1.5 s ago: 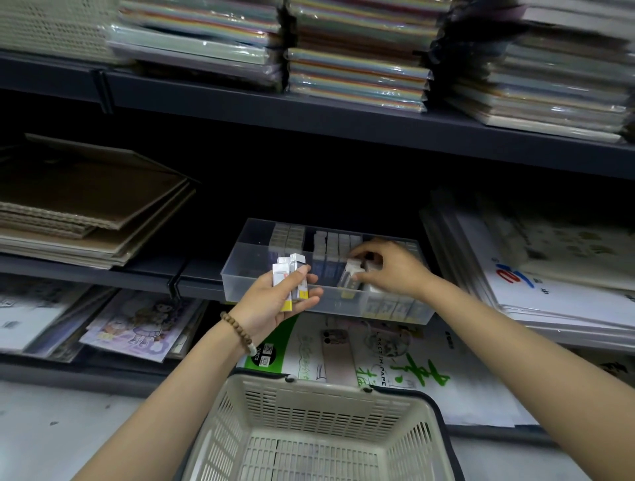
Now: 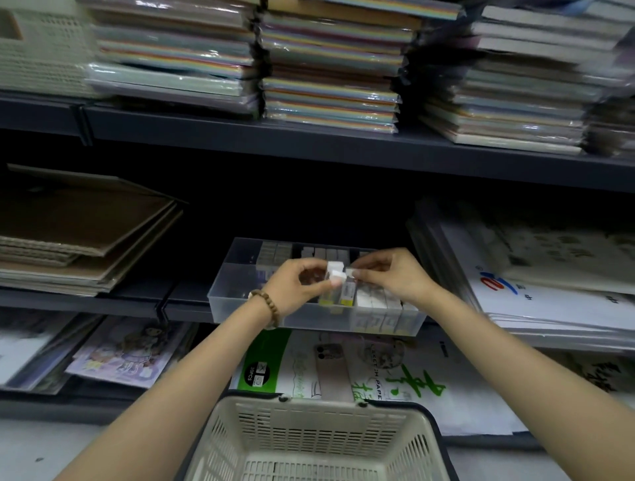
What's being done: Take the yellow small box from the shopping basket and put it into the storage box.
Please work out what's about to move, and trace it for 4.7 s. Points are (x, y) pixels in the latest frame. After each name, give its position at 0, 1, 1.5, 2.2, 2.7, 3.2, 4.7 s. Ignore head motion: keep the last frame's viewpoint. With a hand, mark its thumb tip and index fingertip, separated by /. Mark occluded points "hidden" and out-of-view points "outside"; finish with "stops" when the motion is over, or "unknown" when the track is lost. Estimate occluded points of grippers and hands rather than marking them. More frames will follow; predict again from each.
bunch of small white and yellow boxes: (333, 282) (345, 302) (346, 299) stops
small white and yellow box: (348, 289) (363, 310) stops
left hand: (341, 281)/(339, 276) (352, 303)/(333, 303) (348, 287)/(330, 285) (354, 294)/(320, 291) (354, 291)/(310, 293) (327, 306)/(325, 279) (285, 261)/(284, 250)
right hand: (353, 273)/(353, 265) (352, 284)/(350, 277) (391, 284)/(391, 264) (400, 288)/(409, 266) (418, 285)/(421, 271) (399, 287)/(410, 287) (313, 250)/(309, 248)

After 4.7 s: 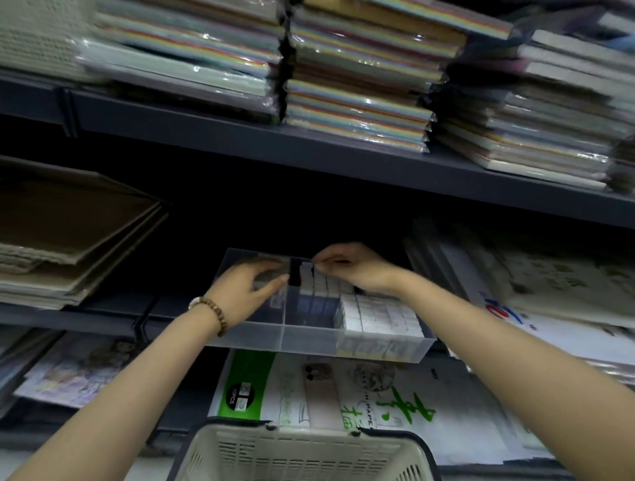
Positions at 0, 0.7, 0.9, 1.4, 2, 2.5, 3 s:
left hand: (286, 279)/(284, 265) (311, 264)/(300, 264) (312, 271)/(307, 269) (330, 281)/(302, 254) (336, 272)/(309, 250) (354, 312)/(329, 297) (360, 320)/(323, 333)
right hand: (317, 267)/(311, 264) (389, 288)/(400, 272) (387, 289)/(396, 271) (385, 292)/(398, 274) (390, 287)/(396, 270) (411, 311)/(412, 296) (407, 320)/(408, 308)

